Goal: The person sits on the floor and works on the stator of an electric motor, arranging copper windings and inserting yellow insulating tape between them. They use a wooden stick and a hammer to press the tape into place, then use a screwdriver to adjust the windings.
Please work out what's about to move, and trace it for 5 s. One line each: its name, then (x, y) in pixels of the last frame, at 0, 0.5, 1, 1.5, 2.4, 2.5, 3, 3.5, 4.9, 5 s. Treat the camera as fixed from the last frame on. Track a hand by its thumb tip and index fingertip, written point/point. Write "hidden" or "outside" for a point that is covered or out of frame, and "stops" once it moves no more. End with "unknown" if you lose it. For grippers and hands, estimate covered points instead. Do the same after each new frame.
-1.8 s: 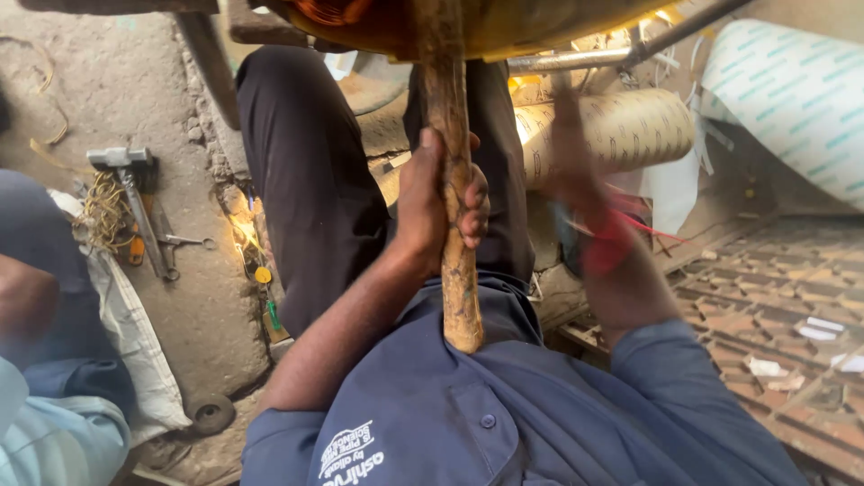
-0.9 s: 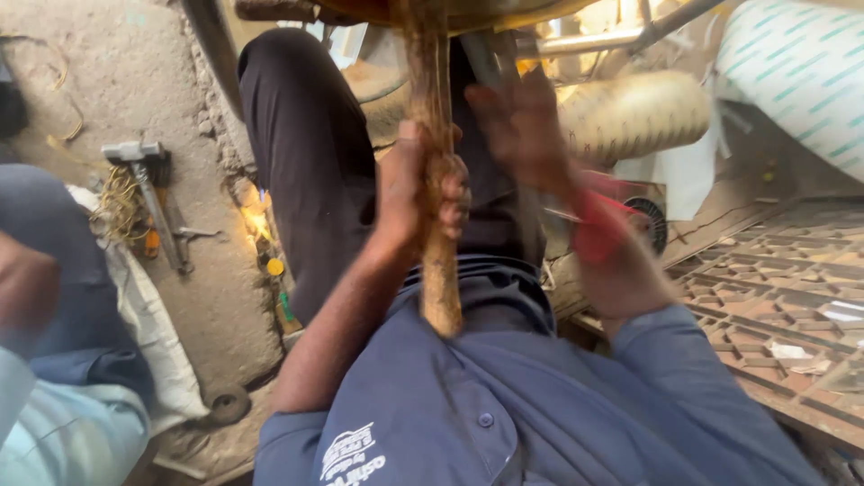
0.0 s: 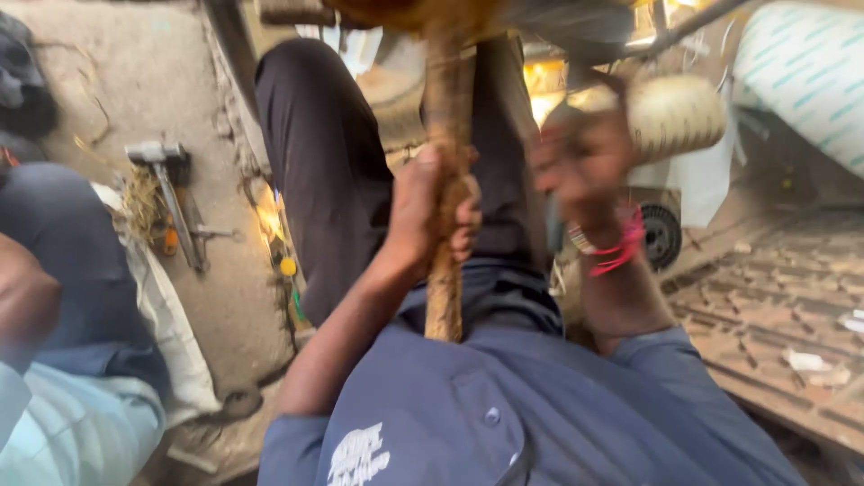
wooden stick: (448, 162) (423, 155) (475, 157) (454, 147) (453, 120) (473, 123) (756, 173) (598, 206) (555, 234) (555, 234)
hammer with grey handle: (574, 101) (729, 156) (684, 110) (518, 84) (507, 101) (577, 95) (697, 147) (572, 250) (534, 285) (534, 285)
left hand: (427, 144)/(470, 157) (391, 148)/(441, 157) (438, 126)/(490, 138) (424, 124)/(474, 138) (415, 131)/(463, 135) (443, 134)/(489, 132) (677, 195)/(691, 137) outside unknown
right hand: (555, 117)/(575, 80) (751, 123)/(857, 84) (673, 114)/(730, 76) (553, 85)/(592, 24) (509, 130)/(526, 85) (562, 132)/(587, 75) (624, 207)/(668, 150) (573, 198)/(591, 194) (498, 235)/(526, 216) (501, 231)/(528, 213)

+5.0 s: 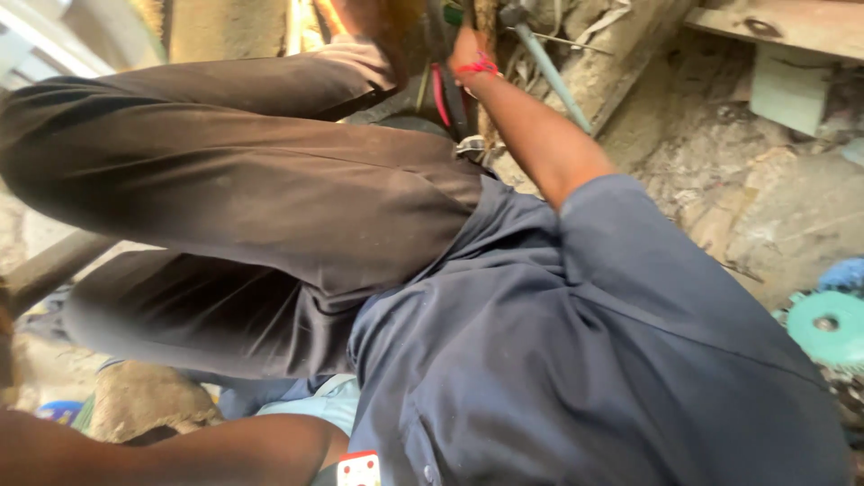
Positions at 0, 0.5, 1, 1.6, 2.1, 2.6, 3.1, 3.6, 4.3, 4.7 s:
green-handled screwdriver: (454, 15) (479, 24) (511, 36) (389, 243) (204, 329) (182, 336) (174, 331) (160, 338) (158, 369) (154, 330)
right hand: (454, 41)/outside (441, 43)/(449, 37) (501, 50)/(501, 32) (464, 261)/(421, 231) (331, 315)/(335, 329) (294, 318)/(322, 354) (286, 315)/(315, 355) (269, 326)/(298, 364) (240, 361)/(276, 385) (263, 320)/(297, 346)

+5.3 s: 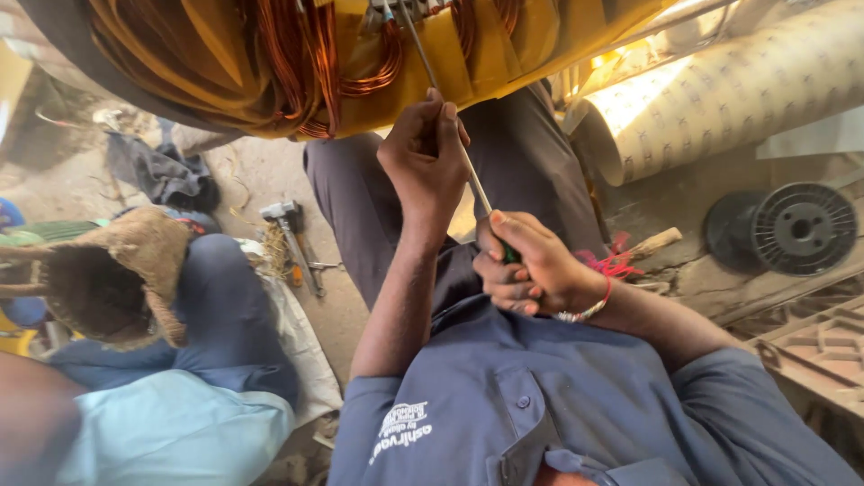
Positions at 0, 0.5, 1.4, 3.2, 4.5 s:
green-handled screwdriver: (466, 159) (467, 164) (445, 177) hidden hidden
left hand: (451, 103)/(455, 111) (448, 104)/(446, 105) (445, 127)/(444, 146) (429, 211)/(430, 201) (555, 214)/(562, 196)
right hand: (500, 212)/(503, 255) (489, 208)/(494, 255) (482, 244)/(483, 286) (466, 49)/(469, 39) (604, 250)/(586, 249)

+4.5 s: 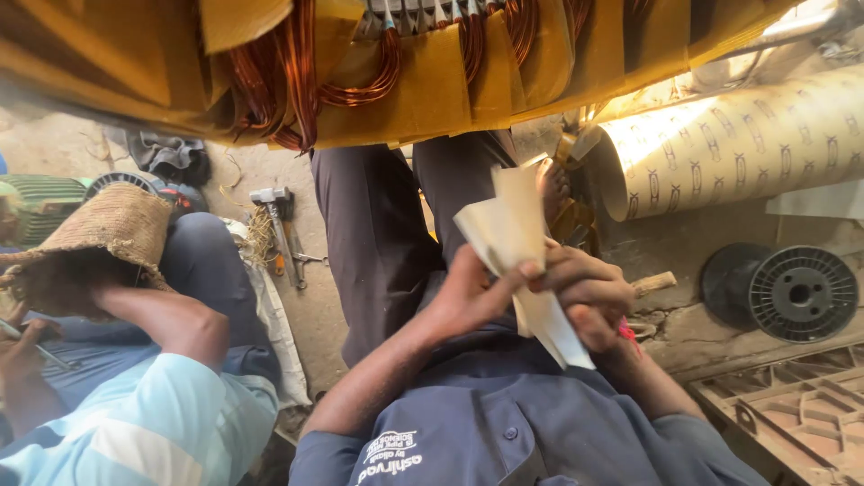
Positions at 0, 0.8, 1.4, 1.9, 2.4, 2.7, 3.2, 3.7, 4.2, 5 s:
wooden stick: (648, 285) (648, 285) (648, 285) (605, 312) (612, 305) (672, 290) (809, 387) (508, 199) (478, 220) (495, 223)
hammer with grey handle: hidden hidden hidden (621, 354) (613, 338) (653, 289) (761, 271) (599, 317) (592, 352) (664, 265)
folded white insulation paper pieces: (524, 263) (472, 234) (510, 109) hidden hidden hidden hidden hidden hidden hidden
left hand: (535, 264)/(546, 245) (489, 245)/(490, 233) (463, 229)/(468, 212) (419, 213)/(411, 204) (576, 260)/(590, 244) (664, 317)/(667, 263) (803, 408)/outside (505, 239)/(531, 219) (463, 247)/(474, 195) (456, 216)/(507, 194)
right hand: (579, 314)/(563, 304) (485, 282)/(498, 236) (518, 108)/(527, 104) (601, 273)/(630, 296) (595, 281)/(610, 291) (635, 290)/(646, 267) (728, 369)/(746, 306) (597, 325)/(626, 253) (648, 304)/(638, 275) (743, 209)/(732, 212)

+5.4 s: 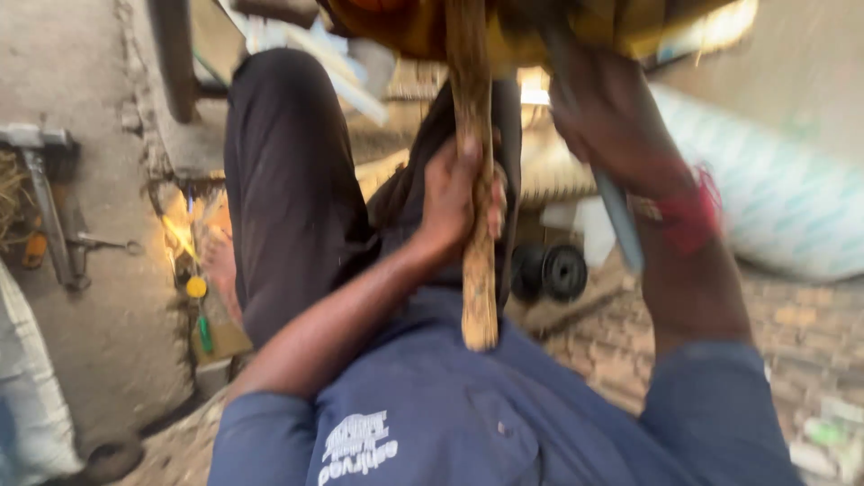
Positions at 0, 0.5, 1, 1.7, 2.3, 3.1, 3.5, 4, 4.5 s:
wooden stick: (474, 162) (486, 152) (524, 162) (483, 171) (456, 166) (457, 165) (558, 142) (497, 240) (467, 263)
hammer with grey handle: (587, 128) (757, 183) (682, 135) (609, 132) (514, 102) (666, 168) (618, 181) (526, 239) hidden
left hand: (472, 139)/(497, 138) (486, 123)/(506, 138) (525, 158)/(540, 167) (483, 138)/(500, 151) (459, 144)/(473, 155) (464, 152)/(476, 159) (551, 170)/(538, 128) (467, 197)/(493, 153) (437, 84)/outside
right hand: (569, 65)/(569, 37) (856, 138)/(808, 116) (707, 120)/(670, 140) (599, 114)/(591, 116) (510, 123)/(514, 113) (692, 200)/(641, 162) (563, 182)/(595, 170) (501, 225)/(503, 229) (431, 254)/(439, 256)

